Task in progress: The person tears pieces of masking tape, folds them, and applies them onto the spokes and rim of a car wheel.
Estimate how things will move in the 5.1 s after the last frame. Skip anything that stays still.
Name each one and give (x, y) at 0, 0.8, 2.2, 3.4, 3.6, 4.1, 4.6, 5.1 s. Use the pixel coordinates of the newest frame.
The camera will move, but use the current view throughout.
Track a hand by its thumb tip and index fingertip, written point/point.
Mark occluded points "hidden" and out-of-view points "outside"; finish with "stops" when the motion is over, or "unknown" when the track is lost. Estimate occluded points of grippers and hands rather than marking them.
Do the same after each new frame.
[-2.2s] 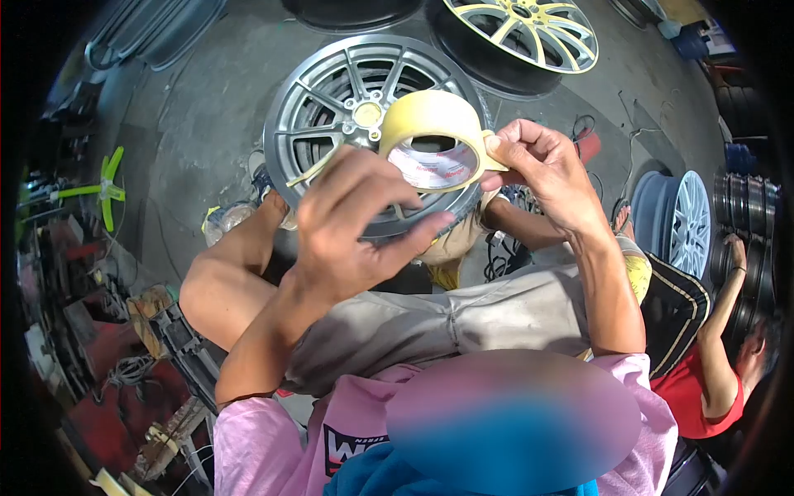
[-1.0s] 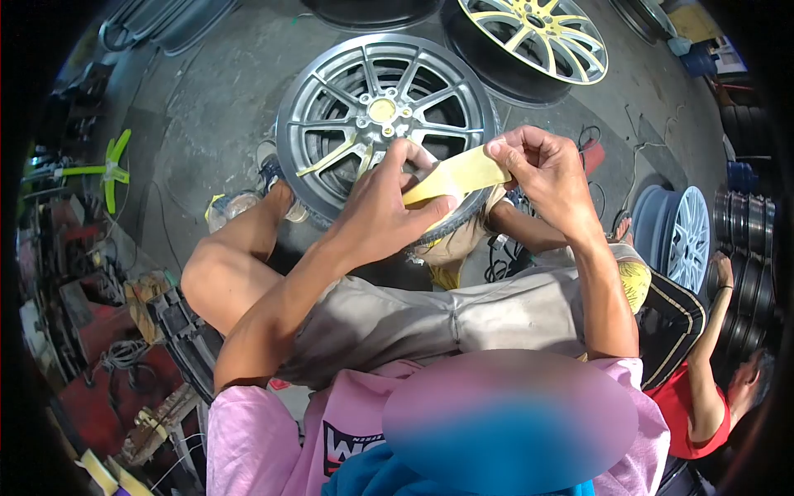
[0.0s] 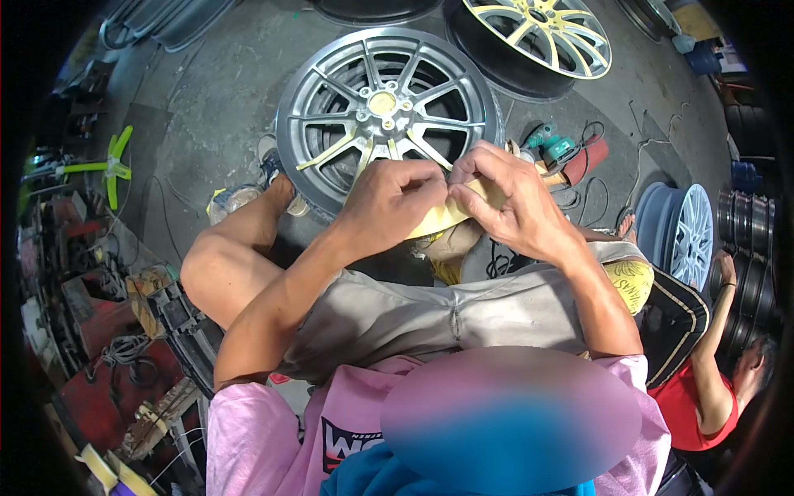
yellow masking tape roll: (429, 218) (456, 245) (468, 247) stops
piece of yellow masking tape: (481, 195) (546, 136) (494, 124) (478, 146) (471, 129) (479, 141) (473, 123) (481, 126)
left hand: (436, 184)/(433, 193) (474, 271)/(492, 259) (458, 132)/(453, 100) (457, 146)/(445, 141) (457, 133)/(451, 128) (448, 131)/(462, 128) (448, 119)/(449, 113) (453, 142)/(459, 143)
right hand: (458, 195)/(464, 179) (544, 132)/(549, 105) (510, 121)/(521, 97) (490, 125)/(485, 112) (480, 127)/(473, 106) (500, 132)/(487, 120) (506, 133)/(482, 84) (491, 125)/(478, 100)

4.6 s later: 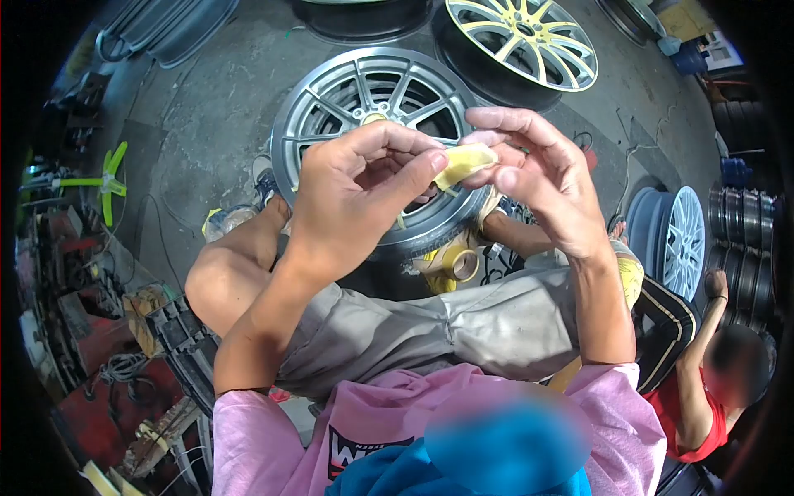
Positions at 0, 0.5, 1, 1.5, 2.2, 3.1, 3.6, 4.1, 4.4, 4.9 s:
piece of yellow masking tape: (464, 164) (472, 166) (474, 188) (457, 192) (464, 183) (452, 202) (440, 197) (365, 177) (303, 164) (332, 109)
left hand: (440, 161)/(441, 152) (445, 182)/(451, 180) (440, 176)/(456, 189) (440, 187)/(441, 181) (451, 193)/(451, 178) (431, 204)/(434, 180) (419, 191)/(430, 181) (385, 172)/(388, 146) (278, 171)/(297, 147) (220, 146)/(210, 129)
right hand: (495, 173)/(473, 125) (481, 167)/(468, 140) (476, 190)/(462, 169) (474, 182)/(463, 167) (477, 184)/(468, 165) (471, 194)/(463, 190) (455, 199)/(455, 176) (411, 169)/(411, 149) (336, 181)/(306, 165) (339, 106)/(332, 90)

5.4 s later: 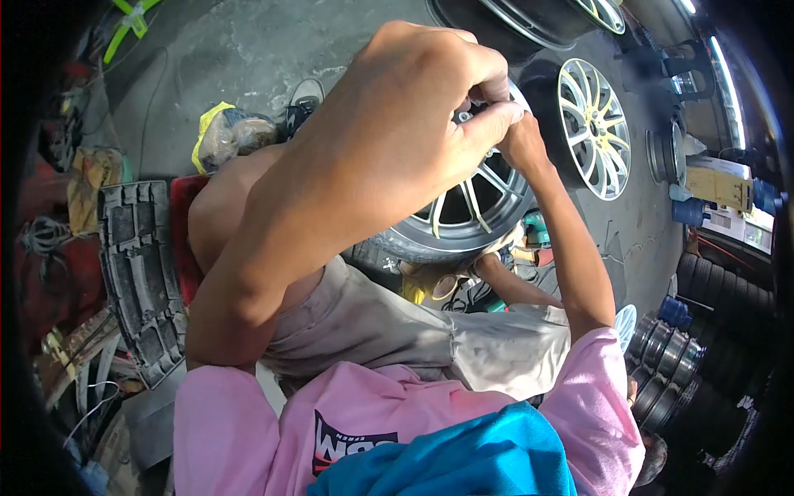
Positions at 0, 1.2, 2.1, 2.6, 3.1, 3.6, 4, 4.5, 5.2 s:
yellow masking tape roll: (440, 285) (440, 285) (440, 285) (440, 285) (440, 285) (440, 285) (440, 285) (435, 279) (501, 271)
left hand: (504, 109)/(491, 93) (515, 135)/(503, 118) (498, 134)/(487, 118) (500, 143)/(488, 129) (495, 145)/(483, 131) (496, 143)/(487, 132) (508, 153)/(492, 140) (501, 160)/(487, 148) (482, 272)/(501, 244)
right hand: (493, 120)/(489, 109) (487, 126)/(491, 122) (488, 120)/(492, 127) (493, 122)/(489, 126) (490, 120)/(492, 129) (520, 128)/(513, 136) (490, 267)/(483, 269) (427, 274)/(437, 270) (533, 243)/(518, 237)

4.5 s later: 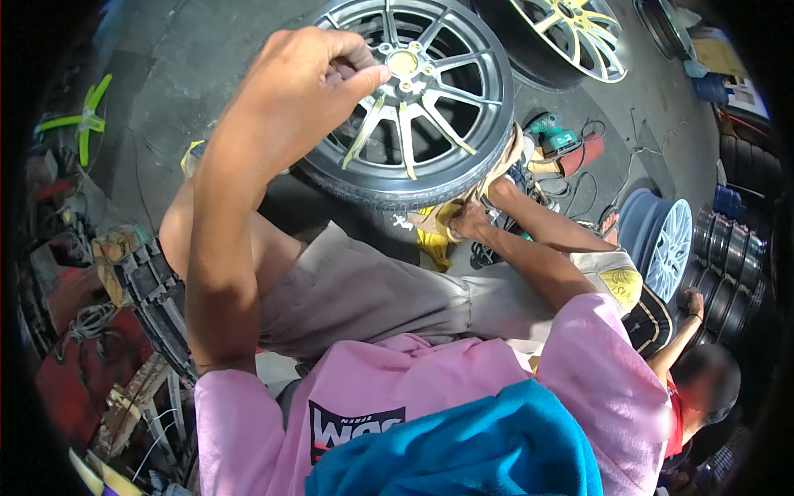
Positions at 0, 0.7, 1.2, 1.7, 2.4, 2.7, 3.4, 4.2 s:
yellow masking tape roll: (452, 221) (463, 194) (449, 140) (451, 151) (426, 170) (419, 197) (442, 203) (470, 243)
piece of yellow masking tape: hidden hidden hidden hidden hidden (473, 176) (568, 110) (581, 122)
left hand: (375, 70)/(360, 67) (441, 202)/(451, 162) (436, 159)/(432, 113) (470, 184)/(451, 126) (438, 171)/(434, 148) (446, 169)/(435, 161) (459, 197)/(465, 183) (493, 225)/(488, 220)
right hand: (439, 218)/(453, 211) (493, 147)/(479, 147) (502, 130)/(490, 128) (504, 122)/(498, 124) (489, 150)/(505, 129) (466, 170)/(469, 155) (587, 108)/(589, 101) (595, 118)/(601, 101)

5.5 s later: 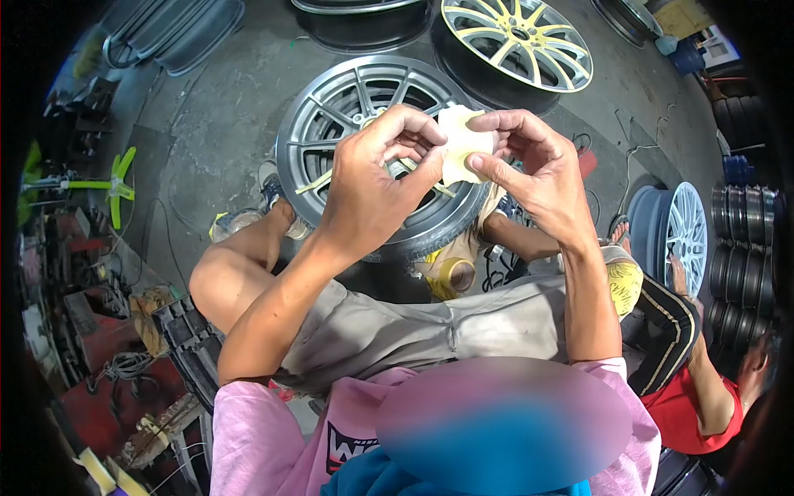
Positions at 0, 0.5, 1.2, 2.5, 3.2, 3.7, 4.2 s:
piece of yellow masking tape: (463, 144) (457, 162) (444, 157) (454, 150) (437, 169) (438, 171) hidden
left hand: (437, 149)/(437, 136) (437, 147)/(437, 125) (424, 148)/(432, 139) (435, 159)/(445, 144) (430, 175)/(433, 171) (427, 182)/(434, 180) (425, 181)/(422, 176)
right hand: (471, 159)/(473, 129) (469, 156)/(472, 145) (474, 154)/(462, 156) (455, 157)/(454, 137) (450, 169)/(447, 156) (457, 181)/(441, 168) (449, 177)/(440, 165)

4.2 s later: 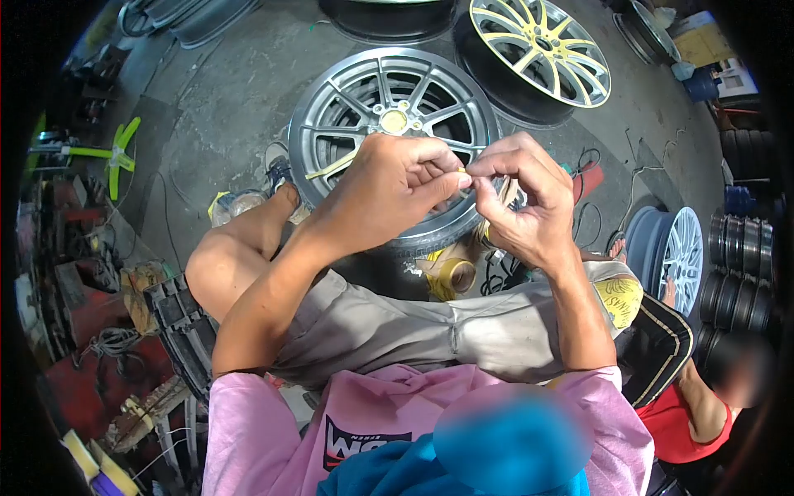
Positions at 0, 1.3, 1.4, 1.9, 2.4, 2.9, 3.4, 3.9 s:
yellow masking tape roll: (458, 277) (458, 277) (458, 277) (458, 277) (458, 277) (458, 277) (457, 273) (475, 262)
left hand: (458, 179)/(453, 174) (217, 130)/(216, 128) (202, 134)/(202, 132) (215, 140)/(212, 137) (232, 135)/(224, 132) (281, 134)/(273, 131) (361, 137)/(346, 127) (444, 269)/(480, 235)
right hand: (482, 178)/(476, 165) (374, 102)/(373, 94) (375, 104)/(372, 96) (381, 95)/(379, 91) (379, 97)/(385, 97) (489, 213)/(492, 219) (460, 269)/(467, 262) (487, 245)/(497, 256)

